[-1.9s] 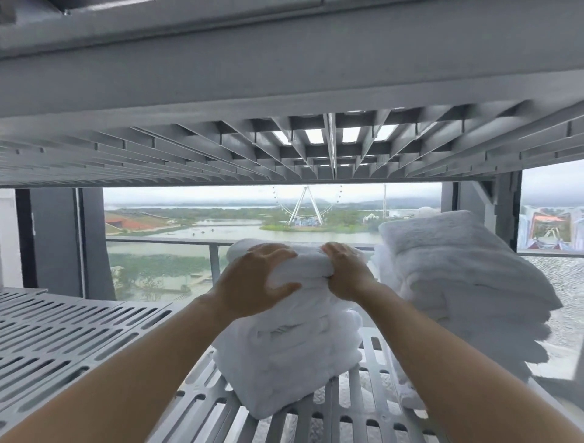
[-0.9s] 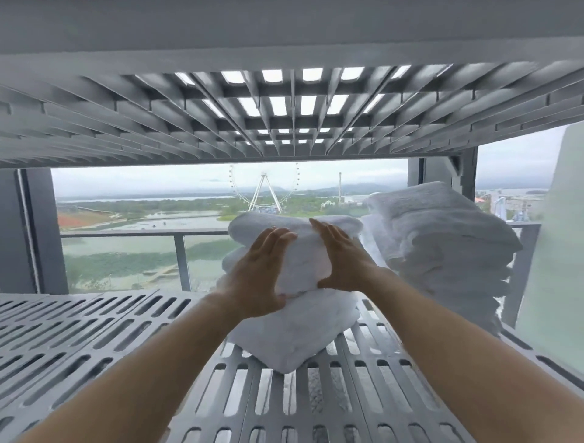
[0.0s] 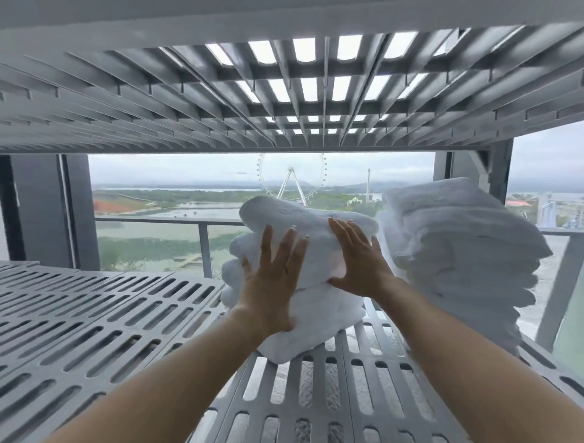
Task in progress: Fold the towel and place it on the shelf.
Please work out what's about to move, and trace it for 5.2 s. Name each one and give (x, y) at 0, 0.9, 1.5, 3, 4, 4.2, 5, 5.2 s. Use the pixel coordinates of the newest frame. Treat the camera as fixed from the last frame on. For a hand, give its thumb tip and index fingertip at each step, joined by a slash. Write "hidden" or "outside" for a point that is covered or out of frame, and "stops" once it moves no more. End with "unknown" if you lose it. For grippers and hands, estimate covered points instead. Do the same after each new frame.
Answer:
short stack of folded white towels: (299, 279) (276, 275) (285, 275) (275, 281) (318, 277) (324, 272) (319, 272) (319, 272)
left hand: (299, 317)/(299, 233) (247, 304)/(241, 228) (285, 284)/(289, 225) (296, 235)/(232, 230) (294, 250)/(299, 258) (302, 244)/(304, 253) (300, 353)/(315, 264) (292, 359)/(317, 273)
right hand: (327, 280)/(331, 218) (299, 267)/(307, 221) (319, 300)/(354, 253) (330, 234)/(325, 252) (347, 247)/(379, 270) (349, 247)/(377, 272) (324, 327)/(324, 250) (331, 333)/(325, 255)

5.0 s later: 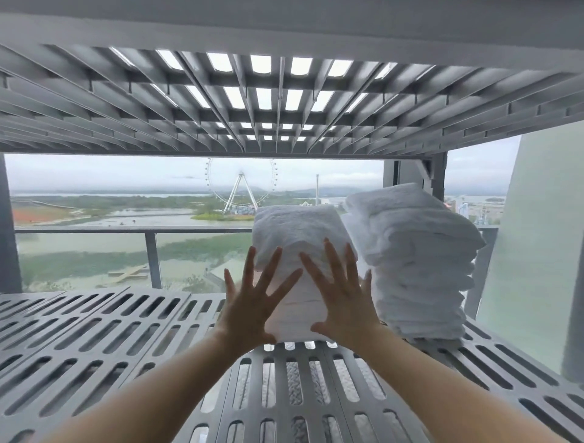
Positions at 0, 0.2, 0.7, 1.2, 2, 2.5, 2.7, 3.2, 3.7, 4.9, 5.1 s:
left hand: (283, 355)/(295, 266) (275, 362)/(297, 275) (286, 329)/(298, 270) (301, 312)/(296, 247) (383, 263)/(363, 228) (365, 256)/(368, 254) (378, 262)/(374, 242) (383, 276)/(377, 258) (373, 256)/(380, 258) (396, 298)/(408, 248) (393, 336)/(387, 289)
right hand: (305, 327)/(306, 252) (312, 332)/(305, 257) (318, 317)/(308, 252) (324, 301)/(325, 248) (422, 267)/(442, 213) (419, 268)/(441, 215) (421, 267)/(441, 217) (421, 240)/(417, 208) (412, 229)/(401, 202) (418, 290)/(430, 220) (413, 305)/(424, 231)

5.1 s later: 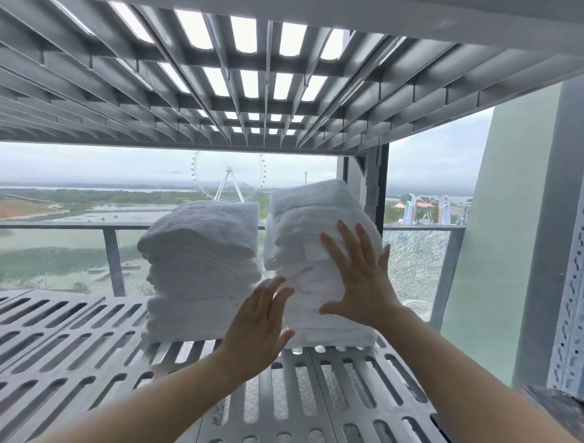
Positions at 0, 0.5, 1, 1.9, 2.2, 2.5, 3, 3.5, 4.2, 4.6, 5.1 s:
small bunch of folded white towels: (318, 213) (318, 213) (318, 213) (310, 215) (312, 214) (302, 201) (312, 217) (318, 210) (319, 216) (313, 214) (309, 210)
left hand: (294, 346)/(289, 294) (308, 323)/(273, 271) (309, 302)/(259, 257) (297, 210)/(282, 213) (299, 209)/(283, 201) (284, 189)/(271, 173) (292, 209)/(282, 206) (293, 190)/(277, 185) (309, 208)/(287, 198) (298, 209)/(282, 200) (315, 222)/(311, 201)
right hand: (317, 311)/(326, 231) (337, 304)/(380, 241) (370, 249)/(397, 233) (335, 215)/(335, 202) (341, 214)/(341, 203) (336, 193)/(336, 178) (338, 214)/(354, 215) (345, 196)/(359, 196) (354, 213)/(367, 225) (343, 214)/(356, 227) (334, 210)/(341, 199)

